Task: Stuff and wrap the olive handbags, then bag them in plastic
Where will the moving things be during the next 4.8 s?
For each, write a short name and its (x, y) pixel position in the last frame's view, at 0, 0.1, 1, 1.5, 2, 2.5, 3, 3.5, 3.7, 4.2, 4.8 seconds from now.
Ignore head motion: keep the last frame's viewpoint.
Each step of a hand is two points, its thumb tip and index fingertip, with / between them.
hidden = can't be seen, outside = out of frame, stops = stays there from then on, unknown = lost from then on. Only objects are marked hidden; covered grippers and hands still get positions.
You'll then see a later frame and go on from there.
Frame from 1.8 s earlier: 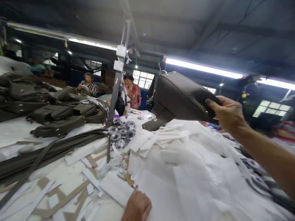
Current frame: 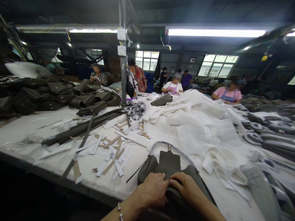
olive handbag: (170, 181) (170, 181) (168, 176) (167, 179) (168, 173) (168, 175) (169, 183) (169, 184) (169, 183) (168, 183) (167, 181)
thin white wrapping sheet: hidden hidden hidden hidden (168, 129) (172, 128) (172, 172) (174, 176) (174, 177) (174, 177) (171, 177)
left hand: (168, 201)/(169, 186) (168, 196)/(170, 184) (159, 208)/(168, 184) (169, 201)/(179, 189) (167, 191)/(176, 186) (167, 191)/(177, 186) (170, 206)/(174, 191) (164, 198)/(168, 193) (163, 203)/(168, 200) (165, 187)/(171, 182) (164, 187)/(167, 189)
right hand: (172, 182)/(169, 184) (173, 188)/(169, 179) (180, 207)/(174, 178) (166, 179)/(164, 165) (170, 135)/(169, 131) (175, 123)/(175, 125) (181, 191)/(169, 184) (179, 200)/(165, 187) (177, 200)/(164, 189) (175, 202)/(164, 190) (170, 183)/(167, 184)

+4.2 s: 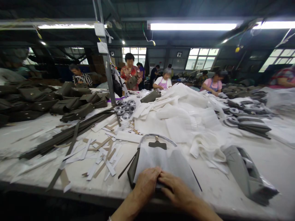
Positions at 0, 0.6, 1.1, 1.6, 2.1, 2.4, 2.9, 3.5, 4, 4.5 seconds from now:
olive handbag: (159, 174) (158, 172) (158, 174) (160, 177) (160, 174) (159, 173) (159, 170) (160, 167) (158, 172) (160, 177)
left hand: (156, 178)/(161, 172) (155, 178)/(158, 179) (156, 179)/(156, 177) (160, 177)/(158, 179) (165, 177)/(164, 164) (164, 176)/(160, 158) (159, 161)/(156, 156) (160, 161)/(154, 157) (145, 156)/(149, 153) (158, 171)/(163, 179)
right hand: (164, 189)/(155, 181) (161, 173)/(158, 175) (160, 173)/(158, 177) (163, 174)/(160, 177) (167, 172)/(166, 176) (162, 155)/(161, 159) (160, 156)/(161, 160) (163, 148)/(165, 142) (163, 154)/(163, 162) (158, 163)/(161, 166)

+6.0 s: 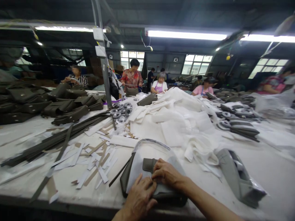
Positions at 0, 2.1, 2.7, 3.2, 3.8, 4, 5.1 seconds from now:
olive handbag: (153, 179) (152, 169) (151, 171) (152, 171) (153, 172) (152, 171) hidden
white rectangular foam pad: hidden (129, 118) (151, 170) (153, 173) (153, 174) (153, 173) hidden
left hand: (156, 204)/(158, 185) (157, 180)/(156, 176) (155, 187)/(157, 181) (140, 183)/(145, 179) (140, 180)/(140, 182) (151, 185)/(154, 172) unknown
right hand: (153, 178)/(152, 181) (129, 130)/(132, 119) (164, 182)/(154, 171) (161, 184)/(155, 173) (154, 197)/(150, 173) (156, 196)/(150, 175) (217, 197)/(211, 190)

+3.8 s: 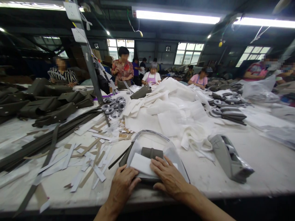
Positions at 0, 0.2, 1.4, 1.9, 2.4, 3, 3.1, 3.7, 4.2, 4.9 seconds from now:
white rectangular foam pad: (152, 168) (152, 167) hidden hidden (155, 166) (157, 162) (157, 163) stops
white foam-wrapped roll: hidden hidden hidden outside (235, 217) (169, 181) (166, 183) (156, 185) (148, 182) (148, 182)
left hand: (138, 176)/(139, 177) (150, 179)/(153, 166) unknown
right hand: (154, 189)/(149, 167) (156, 188)/(148, 169) (214, 182)/(208, 175) outside unknown

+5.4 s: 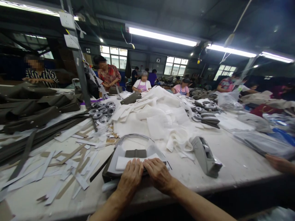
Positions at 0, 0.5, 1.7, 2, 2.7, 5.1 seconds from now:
olive handbag: (135, 163) (134, 165) (131, 167) (130, 167) (131, 166) (129, 161)
white rectangular foam pad: (137, 163) (135, 167) (132, 169) (132, 168) (134, 166) (131, 161)
long translucent foam strip: hidden (172, 144) (170, 143) (171, 142) (167, 201) (149, 178)
left hand: (137, 171)/(142, 163) (129, 177)/(138, 168) (124, 180)/(135, 170) (126, 180)/(137, 169) (131, 177)/(138, 167) (130, 172)/(140, 162)
right hand: (147, 169)/(142, 164) (175, 154)/(173, 153) (159, 154)/(161, 154) (170, 150)/(170, 153) outside unknown

